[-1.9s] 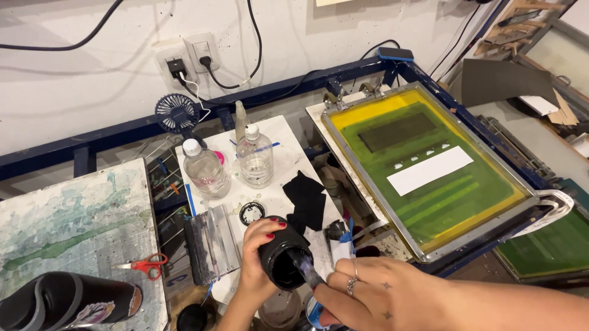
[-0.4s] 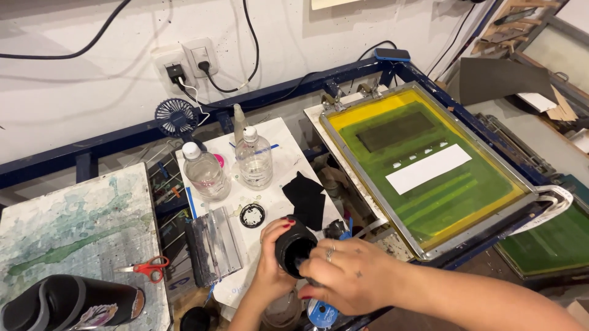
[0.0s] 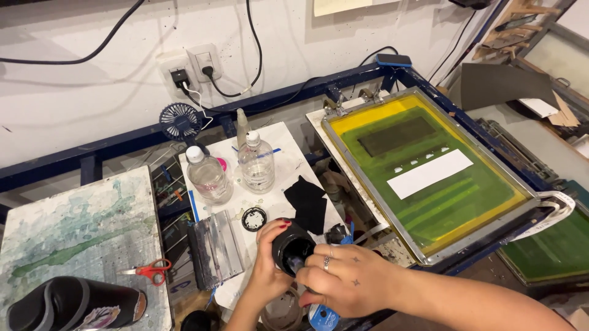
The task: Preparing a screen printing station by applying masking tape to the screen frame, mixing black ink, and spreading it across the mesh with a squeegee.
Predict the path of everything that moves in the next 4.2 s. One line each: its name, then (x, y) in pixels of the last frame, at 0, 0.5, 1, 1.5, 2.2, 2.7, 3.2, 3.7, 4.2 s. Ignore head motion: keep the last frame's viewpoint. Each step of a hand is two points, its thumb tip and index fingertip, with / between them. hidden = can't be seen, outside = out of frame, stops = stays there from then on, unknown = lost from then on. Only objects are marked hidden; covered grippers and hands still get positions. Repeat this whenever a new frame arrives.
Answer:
metal palette knife: (297, 265) (301, 253) (298, 270) (296, 253) (299, 257) (290, 263) (318, 279) (306, 276) (311, 269)
right hand: (295, 300)/(301, 277) (307, 284)/(307, 258) (298, 295)/(299, 276) (302, 283)/(298, 259) (304, 286)/(304, 263) (295, 287)/(291, 264) (343, 322)/(335, 289) (318, 310)/(317, 287) (328, 304)/(323, 277)

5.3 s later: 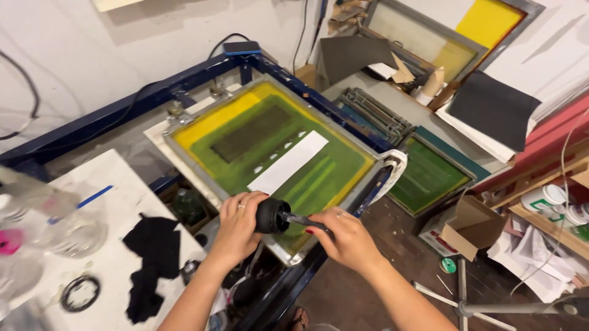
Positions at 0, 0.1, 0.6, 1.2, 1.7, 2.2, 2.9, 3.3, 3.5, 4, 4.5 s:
black ink jar: (268, 216) (278, 204) (282, 191) (262, 176) (264, 176) (267, 176) (264, 180) (276, 185) (276, 187) (266, 177) (266, 175)
metal palette knife: (302, 221) (309, 211) (315, 210) (327, 220) (323, 223) (321, 224) (332, 207) (308, 192) (308, 200) (325, 214) (322, 217)
left hand: (255, 232)/(267, 199) (267, 221)/(280, 188) (274, 198)/(293, 183) (247, 186)/(271, 165) (247, 184)/(271, 165) (255, 187)/(275, 166) (252, 194)/(270, 168) (263, 193)/(286, 172) (256, 199)/(285, 175) (250, 184)/(276, 165) (246, 186)/(274, 163)
right hand: (310, 231)/(311, 220) (319, 217)/(317, 213) (326, 207)/(325, 218) (355, 225)/(348, 229) (343, 236)/(341, 233) (340, 237)/(340, 234) (360, 224)/(357, 219) (317, 198)/(315, 194) (320, 200)/(317, 203) (349, 217)/(343, 221) (343, 228)/(340, 225)

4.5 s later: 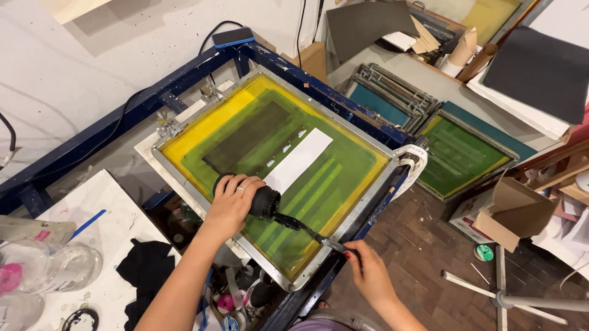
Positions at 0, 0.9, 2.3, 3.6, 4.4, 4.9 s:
black ink jar: (255, 199) (252, 203) (261, 211) (258, 211) (270, 211) (271, 207)
metal palette knife: (323, 240) (323, 240) (324, 215) (322, 225) (321, 236) (330, 233)
left hand: (234, 212)/(261, 185) (238, 215)/(257, 190) (261, 233)/(263, 195) (270, 233)/(257, 193) (280, 231)/(265, 194) (280, 225)/(268, 189)
right hand: (348, 254)/(344, 249) (346, 253)/(344, 248) (363, 225)/(348, 222) (356, 244)/(347, 233) (350, 245)/(336, 243) (364, 247)/(354, 247)

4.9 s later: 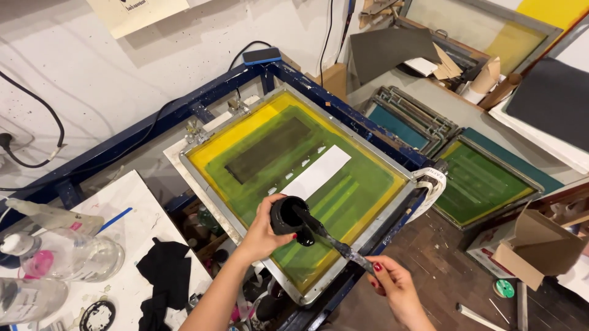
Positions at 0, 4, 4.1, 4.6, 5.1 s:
black ink jar: (288, 216) (121, 214) stops
left hand: (295, 235)/(286, 198) (13, 231)/outside (9, 227)/outside outside outside
right hand: (376, 265)/(365, 264) (102, 232)/(94, 224) (73, 227)/(62, 217) outside outside

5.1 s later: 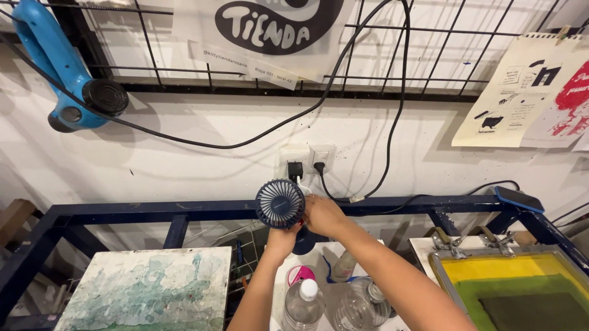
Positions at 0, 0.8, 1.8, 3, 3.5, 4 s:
small navy portable fan: (280, 205) (278, 196) (261, 195) outside outside outside
white charging cable: (303, 188) hidden (316, 211) hidden hidden hidden
left hand: (299, 225)/(297, 216) (298, 213)/(293, 207) (294, 211)/(290, 202) outside outside outside
right hand: (304, 215)/(306, 215) (307, 203)/(311, 210) (339, 225)/(331, 217) unknown

